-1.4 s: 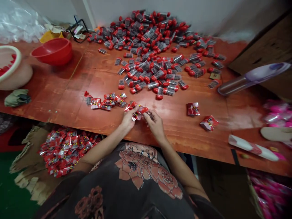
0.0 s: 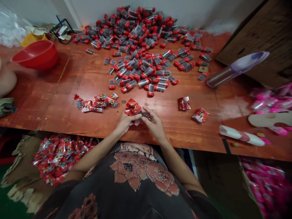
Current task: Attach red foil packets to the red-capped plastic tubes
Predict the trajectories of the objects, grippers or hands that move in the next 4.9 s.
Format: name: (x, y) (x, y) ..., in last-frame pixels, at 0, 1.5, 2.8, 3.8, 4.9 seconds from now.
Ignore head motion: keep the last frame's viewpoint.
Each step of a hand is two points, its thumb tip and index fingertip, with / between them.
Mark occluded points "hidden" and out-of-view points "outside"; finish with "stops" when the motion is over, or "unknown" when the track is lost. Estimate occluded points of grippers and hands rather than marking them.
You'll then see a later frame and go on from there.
stack of red foil packets: (130, 111) (125, 112) (108, 115) (118, 111) (123, 110)
red-capped plastic tube: (146, 114) (142, 117) (114, 112) (129, 110) (110, 110)
red-capped plastic tube: (151, 91) (151, 91) (151, 91) (151, 91) (142, 112)
red foil packet: (134, 106) (131, 110) (108, 111) (122, 108) (108, 110)
left hand: (141, 114)/(137, 113) (137, 113)/(133, 110) (114, 113)/(113, 111) (127, 108)/(125, 108) (131, 106)/(127, 108)
right hand: (142, 117)/(142, 107) (140, 120)/(140, 112) (115, 112)/(116, 111) (130, 112)/(128, 106) (141, 113)/(139, 109)

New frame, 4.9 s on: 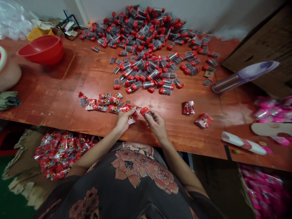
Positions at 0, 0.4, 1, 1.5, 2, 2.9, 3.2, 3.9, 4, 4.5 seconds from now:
stack of red foil packets: (128, 111) (129, 111) (131, 110) (132, 111) (127, 110) (129, 112) (131, 114) (107, 123) (109, 121) (125, 116)
red-capped plastic tube: (147, 114) (149, 115) (148, 117) (147, 118) (142, 117) (143, 118) (143, 117) (115, 105) stops
red-capped plastic tube: hidden hidden hidden hidden hidden hidden hidden (133, 88) (131, 88) (145, 113)
red foil packet: (135, 113) (138, 112) (138, 112) (138, 111) (135, 110) (137, 113) (139, 113) (114, 104) stops
left hand: (136, 107)/(132, 109) (139, 108)/(134, 109) (145, 114)/(138, 112) (147, 117)/(141, 114) (142, 115)/(136, 111) (144, 119)/(137, 115) (145, 119)/(138, 113) (113, 119)/(111, 115) (114, 118)/(112, 115) (133, 116)/(129, 115)
right hand: (146, 115)/(145, 111) (148, 116)/(146, 111) (146, 120)/(145, 113) (147, 120)/(148, 114) (143, 122)/(144, 116) (143, 124)/(144, 118) (144, 123)/(146, 114) (124, 99)/(123, 96) (129, 94)/(125, 90) (145, 115)/(143, 111)

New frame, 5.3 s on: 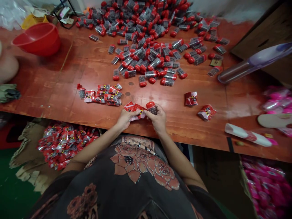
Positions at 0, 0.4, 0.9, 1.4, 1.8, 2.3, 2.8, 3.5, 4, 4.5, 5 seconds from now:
stack of red foil packets: (133, 110) (132, 109) (129, 106) (130, 106) (129, 105) (132, 107) (132, 108) (129, 106) (119, 107) (87, 111) (82, 111)
red-capped plastic tube: (152, 108) (155, 111) (146, 115) (148, 113) (147, 114) (146, 114) (146, 113) (144, 110) (130, 107) (101, 103) (94, 102)
red foil packet: (141, 112) (139, 110) (140, 109) (141, 109) (140, 108) (140, 109) (141, 109) (139, 105) (128, 106) (98, 104) (92, 102)
left hand: (142, 111)/(137, 108) (140, 106)/(136, 107) (138, 105)/(134, 105) (141, 106)/(137, 106) (142, 107)/(135, 105) (145, 115)/(140, 105) (145, 114)/(141, 108) (142, 109)/(137, 107) (129, 109)/(126, 107) (93, 106)/(94, 104) (86, 105)/(87, 105)
right hand: (145, 110)/(149, 105) (152, 111)/(151, 106) (145, 117)/(146, 107) (147, 115)/(147, 106) (146, 116)/(145, 110) (145, 119)/(145, 109) (146, 117)/(146, 108) (144, 116)/(143, 105) (131, 110)/(134, 111) (101, 105)/(102, 98) (95, 104)/(93, 104)

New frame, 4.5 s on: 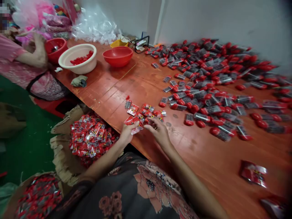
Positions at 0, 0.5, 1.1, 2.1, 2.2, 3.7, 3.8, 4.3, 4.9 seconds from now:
stack of red foil packets: (131, 123) (127, 120) (108, 116) (165, 137) (167, 134) (149, 117) (146, 116) (148, 110) (160, 107)
red-capped plastic tube: (147, 122) (139, 117) (142, 110) hidden hidden hidden hidden hidden hidden
red foil packet: (143, 121) (137, 115) (141, 109) hidden hidden hidden hidden hidden hidden
left hand: (141, 122)/(139, 119) (134, 118)/(133, 117) (113, 113)/(111, 112) (177, 146)/(176, 135) (178, 142)/(175, 135) (156, 118)/(152, 117) (155, 118)/(151, 116) (156, 113)/(150, 111) (169, 110)/(164, 110)
right hand: (147, 124)/(148, 118) (139, 119)/(137, 117) (124, 113)/(122, 100) (176, 148)/(173, 128) (178, 147)/(179, 127) (224, 91)/(222, 87) (225, 89)/(229, 85) (182, 97)/(179, 98) (178, 96)/(174, 96)

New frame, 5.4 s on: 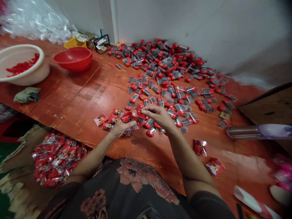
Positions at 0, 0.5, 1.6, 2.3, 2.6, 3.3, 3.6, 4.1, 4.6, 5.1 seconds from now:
stack of red foil packets: (128, 117) (132, 116) (134, 116) (132, 116) (133, 117) (132, 115) (135, 119) (133, 119) (133, 127) (138, 136)
red-capped plastic tube: (141, 112) (148, 117) (154, 116) (154, 120) (152, 120) (150, 116) (155, 121) (151, 118) (147, 137) (158, 152)
left hand: (137, 122)/(135, 119) (140, 120)/(141, 115) (146, 121)/(143, 115) (143, 122)/(142, 114) (144, 124)/(141, 119) (142, 120)/(140, 117) (146, 124)/(144, 121) (143, 124)/(141, 122) (143, 129)/(141, 125) (148, 138)/(144, 135)
right hand: (141, 112)/(140, 112) (151, 108)/(149, 109) (158, 105)/(156, 106) (156, 106)/(155, 108) (154, 109)/(153, 111) (153, 123)/(151, 108) (146, 132)/(160, 97) (150, 125)/(151, 106) (148, 145)/(148, 128) (159, 154)/(160, 140)

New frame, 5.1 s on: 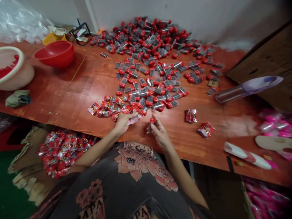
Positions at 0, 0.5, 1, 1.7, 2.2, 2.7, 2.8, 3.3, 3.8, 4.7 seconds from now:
stack of red foil packets: (129, 113) (131, 116) (133, 118) (132, 119) (134, 119) (134, 119) (134, 120) (131, 119) (134, 119) (134, 118)
red foil packet: hidden hidden (138, 124) (141, 119) (144, 120) (143, 123) (144, 124) (144, 125) (145, 126) (145, 123)
left hand: (139, 113)/(135, 111) (141, 114)/(138, 114) (141, 116)/(138, 116) (144, 120)/(140, 115) (146, 121)/(141, 117) (146, 126)/(142, 120) (144, 122)/(140, 120) (141, 117)/(138, 119) (146, 123)/(141, 120) (144, 119)/(140, 117)
right hand: (151, 125)/(152, 115) (144, 126)/(145, 119) (148, 126)/(150, 120) (147, 129)/(146, 121) (148, 127)/(150, 118) (146, 129)/(147, 123) (146, 129)/(147, 124) (148, 130)/(150, 125) (146, 132)/(148, 123) (148, 130)/(149, 121)

